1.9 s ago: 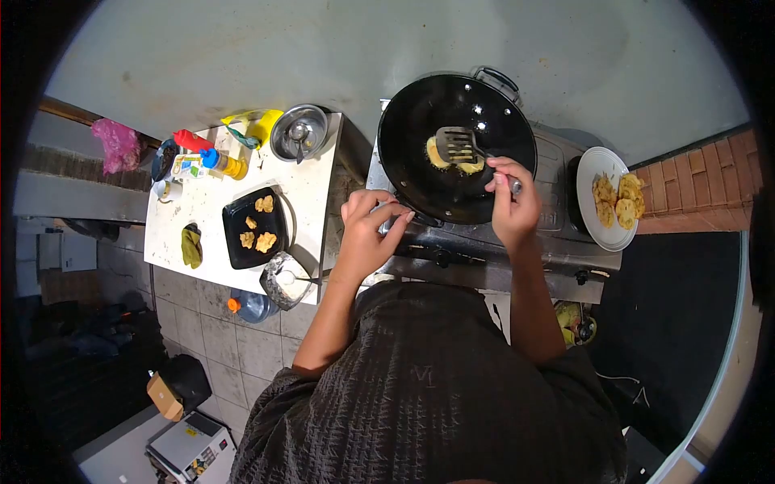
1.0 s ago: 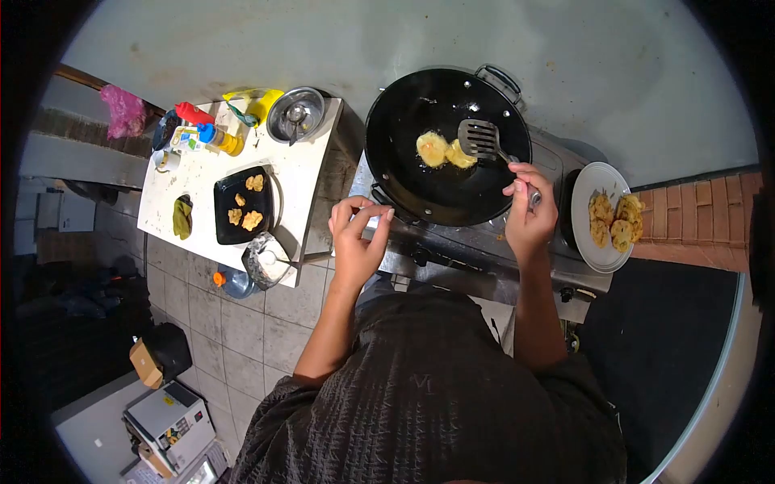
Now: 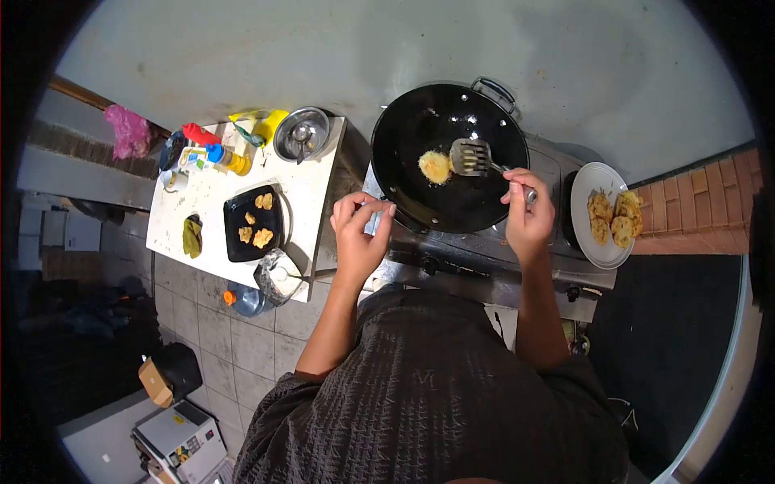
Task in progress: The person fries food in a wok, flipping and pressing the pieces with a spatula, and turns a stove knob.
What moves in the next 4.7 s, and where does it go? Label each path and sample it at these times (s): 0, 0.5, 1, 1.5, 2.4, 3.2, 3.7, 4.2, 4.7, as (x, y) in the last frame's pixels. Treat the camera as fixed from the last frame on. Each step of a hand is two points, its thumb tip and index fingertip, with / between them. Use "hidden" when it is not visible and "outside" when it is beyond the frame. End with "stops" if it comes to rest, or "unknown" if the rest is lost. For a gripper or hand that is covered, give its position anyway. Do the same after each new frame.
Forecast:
slotted metal spatula: (496, 167) (480, 163) (493, 160) (497, 162) (484, 142) (486, 153) (473, 157) (489, 163) (485, 161)
lumpy golden fritter: (469, 159) (456, 151) (452, 157) stops
left hand: (390, 212)/(386, 208) (385, 204)/(383, 200) (382, 204)/(379, 200) (384, 206)/(380, 202) (384, 210)/(382, 206) (383, 208)/(381, 204) (383, 222)/(379, 218) (398, 234)/(395, 229) (394, 223)/(390, 219)
right hand: (514, 184)/(514, 178) (496, 174)/(497, 169) (516, 177)/(516, 167) (513, 178)/(513, 168) (495, 158)/(494, 148) (503, 171)/(503, 162) (493, 170)/(494, 164) (505, 170)/(507, 164) (501, 171)/(502, 166)

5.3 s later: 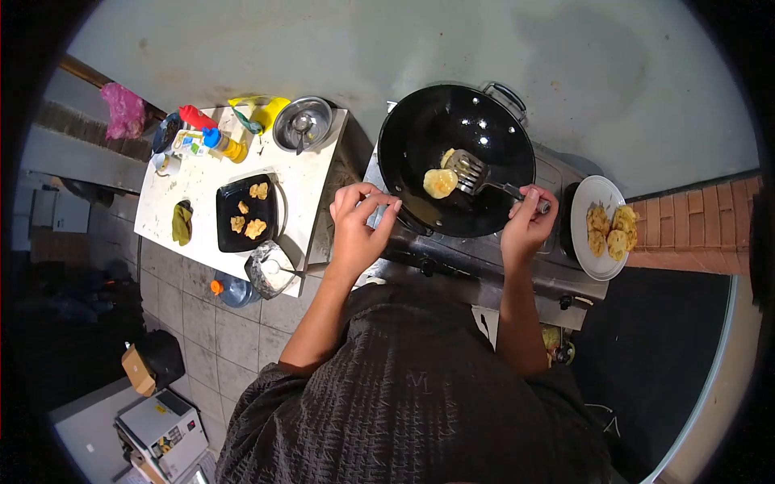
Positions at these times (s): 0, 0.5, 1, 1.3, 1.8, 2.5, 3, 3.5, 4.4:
slotted metal spatula: (496, 185) (484, 171) (509, 157) (500, 165) (500, 173) (533, 188) (507, 175) (509, 159) (498, 166)
left hand: (394, 208)/(393, 203) (394, 205)/(393, 200) (395, 201)/(392, 196) (394, 203)/(391, 197) (397, 207)/(394, 202) (421, 203)/(419, 199) (410, 204)/(407, 199) unknown
right hand: (531, 191)/(531, 187) (504, 191)/(506, 187) (511, 188)/(515, 180) (512, 190)/(512, 183) (524, 191)/(524, 181) (547, 210)/(549, 202) (515, 195)/(517, 188) (511, 181)/(513, 173) (510, 186)/(511, 179)

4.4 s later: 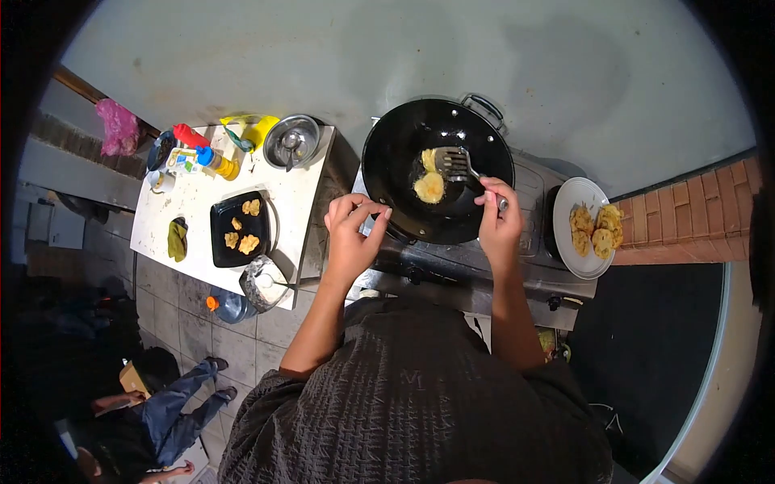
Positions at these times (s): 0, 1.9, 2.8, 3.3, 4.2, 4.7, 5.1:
round golden fritter: (429, 188) (429, 188) (429, 188) (429, 188) (429, 188) (438, 173) (435, 170)
lumpy golden fritter: (434, 160) (407, 183) stops
left hand: (386, 216)/(384, 211) (375, 217)/(374, 213) stops
right hand: (488, 192)/(488, 185) (487, 183)/(486, 176) (492, 185)/(493, 175) (499, 200)/(498, 191) (510, 191)/(511, 179) (498, 184)/(497, 175) (498, 185)/(497, 177)

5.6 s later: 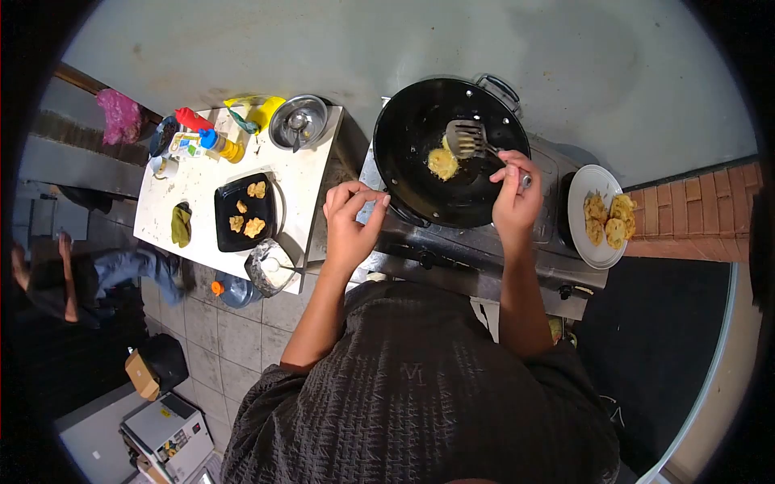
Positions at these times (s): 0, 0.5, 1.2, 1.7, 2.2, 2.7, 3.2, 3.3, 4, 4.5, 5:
slotted metal spatula: (490, 149) (513, 151) (506, 150) (505, 156) (503, 147) (484, 156) (497, 150) (504, 149) (483, 159) (517, 163) (498, 151)
right hand: (510, 166)/(509, 158) (526, 155)/(527, 150) (515, 157)/(516, 151) (517, 166)/(517, 161) (513, 162)/(512, 154) (494, 162)/(492, 156) (503, 163)/(502, 156) (510, 164)/(510, 156) (503, 170)/(502, 165) (529, 150)/(534, 149) (524, 130)/(527, 130)

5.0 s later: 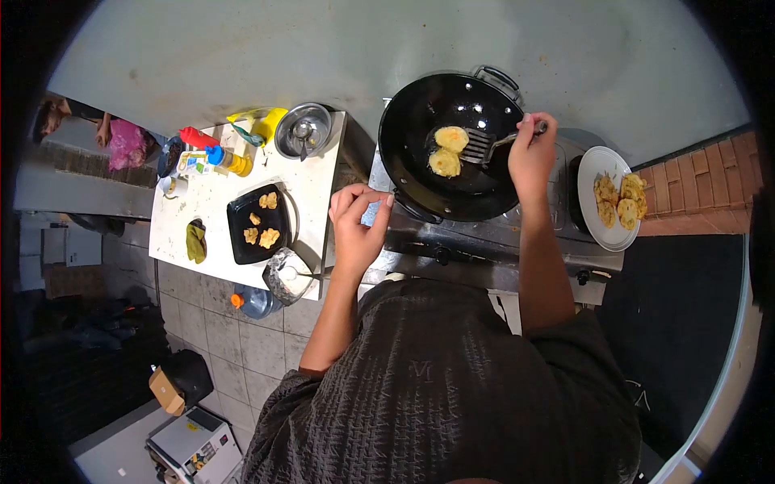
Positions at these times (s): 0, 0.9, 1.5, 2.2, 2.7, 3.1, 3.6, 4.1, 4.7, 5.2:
slotted metal spatula: (503, 142) (481, 153) (476, 130) (432, 136) (454, 126) (483, 119) (511, 135) (518, 134) (498, 147) (511, 132)
round golden fritter: (451, 138) (432, 154) (452, 135) (417, 150) (444, 151) (444, 151) (444, 151) (444, 151) (443, 145) (450, 144)
lumpy golden fritter: (444, 162) (444, 162) (444, 162) (444, 162) (444, 162) (444, 162) (444, 162) (444, 162) (451, 172) (460, 168)
left hand: (390, 203)/(386, 199) (391, 201)/(388, 198) (389, 202)/(386, 199) (384, 201)/(379, 197) (383, 200)/(379, 197) (395, 199)/(391, 196) (403, 203)/(400, 200) (407, 213)/(404, 210) (409, 214)/(405, 213) (401, 201)/(396, 199)
right hand: (525, 117)/(529, 117) (509, 122)/(515, 124) (478, 100)/(489, 99) (419, 113)/(428, 101) (453, 108)/(461, 101) (489, 117)/(493, 112) (522, 125)/(524, 123) (530, 113)/(532, 112) (523, 122)/(523, 124) (521, 133)/(523, 130)

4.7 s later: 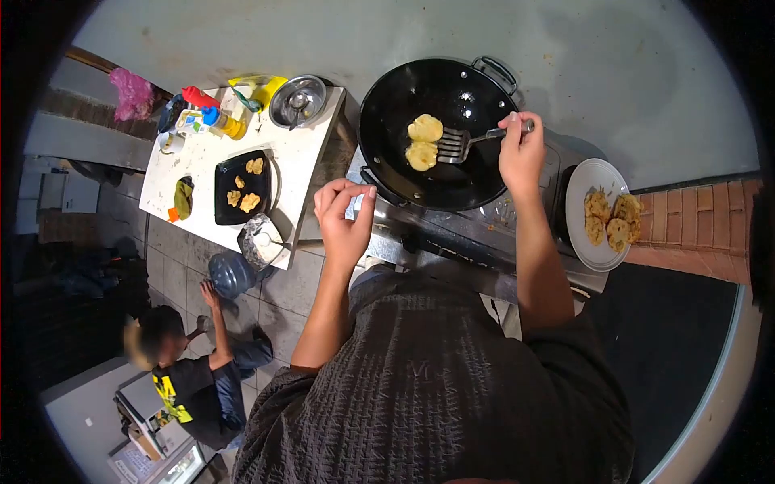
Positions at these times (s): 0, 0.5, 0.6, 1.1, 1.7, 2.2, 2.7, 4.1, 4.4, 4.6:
slotted metal spatula: (481, 138) (493, 123) (494, 130) (493, 141) (496, 134) (497, 135) (497, 138) (500, 139) (520, 168) (528, 170)
lumpy golden fritter: (421, 155) (440, 155) stops
left hand: (372, 193)/(368, 191) (364, 179)/(359, 175) (363, 177)/(358, 173) (353, 177)/(349, 173) (348, 182)/(346, 177) (349, 179)/(347, 176) (355, 179)/(352, 175) (363, 176)/(359, 173) (366, 173)/(363, 170) (373, 173)/(369, 170)
right hand: (511, 115)/(511, 118) (504, 125)/(507, 123) (507, 128)/(509, 127) (513, 129)/(517, 129) (526, 130)/(531, 126) (515, 122)/(521, 118) (517, 122)/(522, 120) (531, 183)/(532, 176) (569, 211)/(566, 206) (577, 226)/(575, 216)

